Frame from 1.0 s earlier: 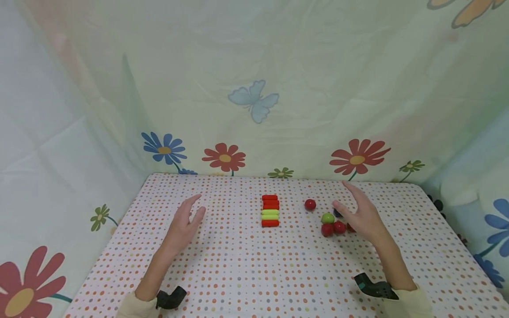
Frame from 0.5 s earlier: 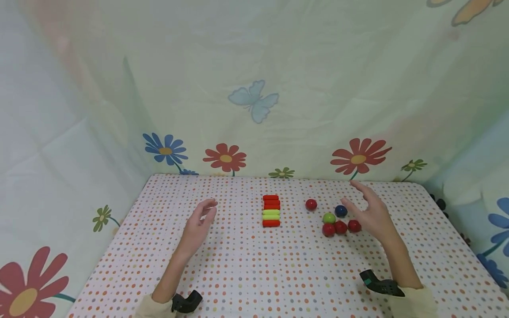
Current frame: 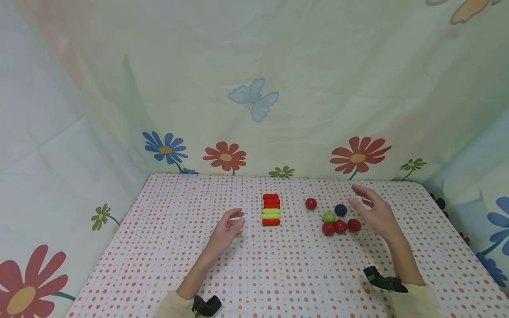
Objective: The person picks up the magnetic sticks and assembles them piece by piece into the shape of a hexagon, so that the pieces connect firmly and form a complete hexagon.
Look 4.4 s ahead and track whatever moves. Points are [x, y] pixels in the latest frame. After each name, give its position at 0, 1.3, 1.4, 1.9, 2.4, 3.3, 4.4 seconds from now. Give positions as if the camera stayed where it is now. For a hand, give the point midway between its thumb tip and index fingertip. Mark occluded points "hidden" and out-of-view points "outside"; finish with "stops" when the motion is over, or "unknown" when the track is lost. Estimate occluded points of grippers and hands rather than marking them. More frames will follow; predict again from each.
left hand: [253, 215] [278, 207] [278, 208] [276, 211] [276, 212] [278, 214] [277, 219]
right hand: [363, 193] [350, 199] [350, 200] [351, 201] [351, 200] [369, 211] [365, 223]

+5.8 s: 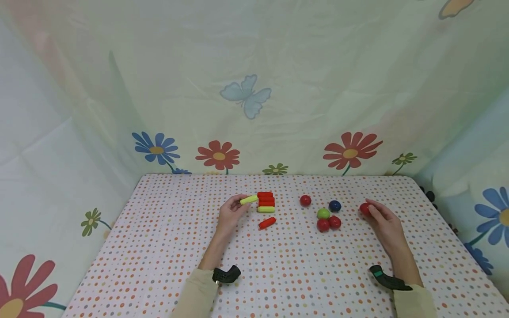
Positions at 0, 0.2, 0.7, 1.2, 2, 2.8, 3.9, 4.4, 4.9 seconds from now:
yellow-green magnetic stick: [249, 200] [248, 199] [244, 200] [242, 200] [243, 201] [251, 221] [249, 224] stops
red magnetic ball: [366, 209] [366, 209] [367, 207] [367, 207] [362, 199] [285, 218] [269, 225] stops
left hand: [259, 200] [258, 199] [257, 197] [257, 198] [260, 200] [269, 220] [268, 224] stops
right hand: [379, 202] [380, 201] [377, 202] [379, 202] [373, 196] [297, 213] [280, 220] stops

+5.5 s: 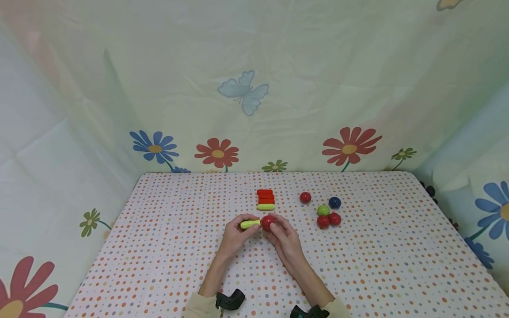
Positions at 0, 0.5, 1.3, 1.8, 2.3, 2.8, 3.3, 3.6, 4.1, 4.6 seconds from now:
red magnetic ball: [268, 223] [266, 222] [264, 222] [258, 222] [251, 218] [250, 218] [252, 221] stops
right hand: [280, 218] [279, 218] [280, 219] [278, 223] [280, 223] [275, 226] [278, 228] [281, 222] [283, 220] [284, 219]

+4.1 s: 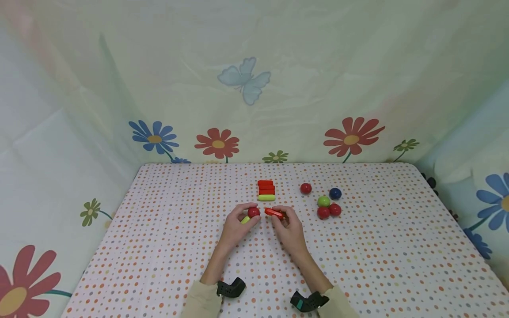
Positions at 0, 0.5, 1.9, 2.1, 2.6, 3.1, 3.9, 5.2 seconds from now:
yellow-green magnetic stick: [246, 220] [246, 221] [247, 223] [247, 222] [248, 223] [247, 223] [244, 238] hidden
red magnetic ball: [254, 212] [254, 213] [255, 216] [255, 216] [256, 217] [255, 217] [249, 217] [241, 216]
red magnetic stick: [274, 213] [274, 213] [274, 214] [274, 214] [273, 215] [272, 215] [261, 208] [254, 207]

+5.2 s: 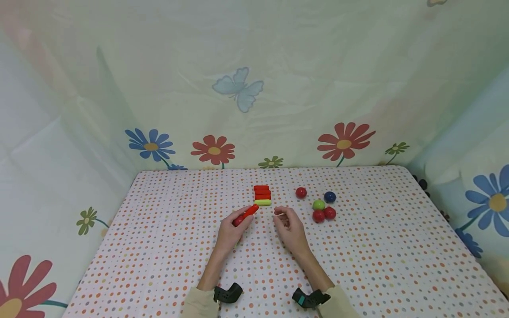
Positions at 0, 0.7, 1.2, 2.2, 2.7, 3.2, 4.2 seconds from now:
red magnetic ball: [301, 193] [301, 193] [301, 193] [298, 194] [292, 194] [278, 199] [265, 210]
red magnetic ball: [318, 216] [318, 216] [328, 215] [344, 211] stops
red magnetic ball: [330, 213] [330, 213] [340, 211] [361, 205] stops
right hand: [286, 213] [292, 205] [305, 189] [306, 192] [301, 193] [288, 196] [277, 205]

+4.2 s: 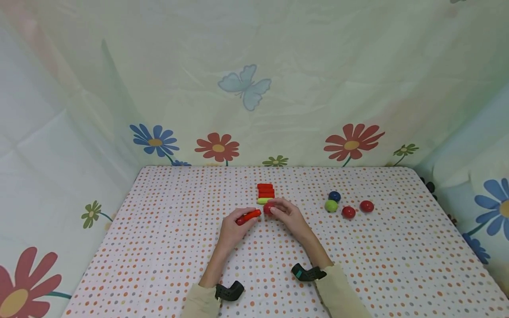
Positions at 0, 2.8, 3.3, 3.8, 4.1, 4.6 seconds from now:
red magnetic ball: [269, 208] hidden hidden hidden [279, 224] [280, 204]
right hand: [280, 204] outside unknown

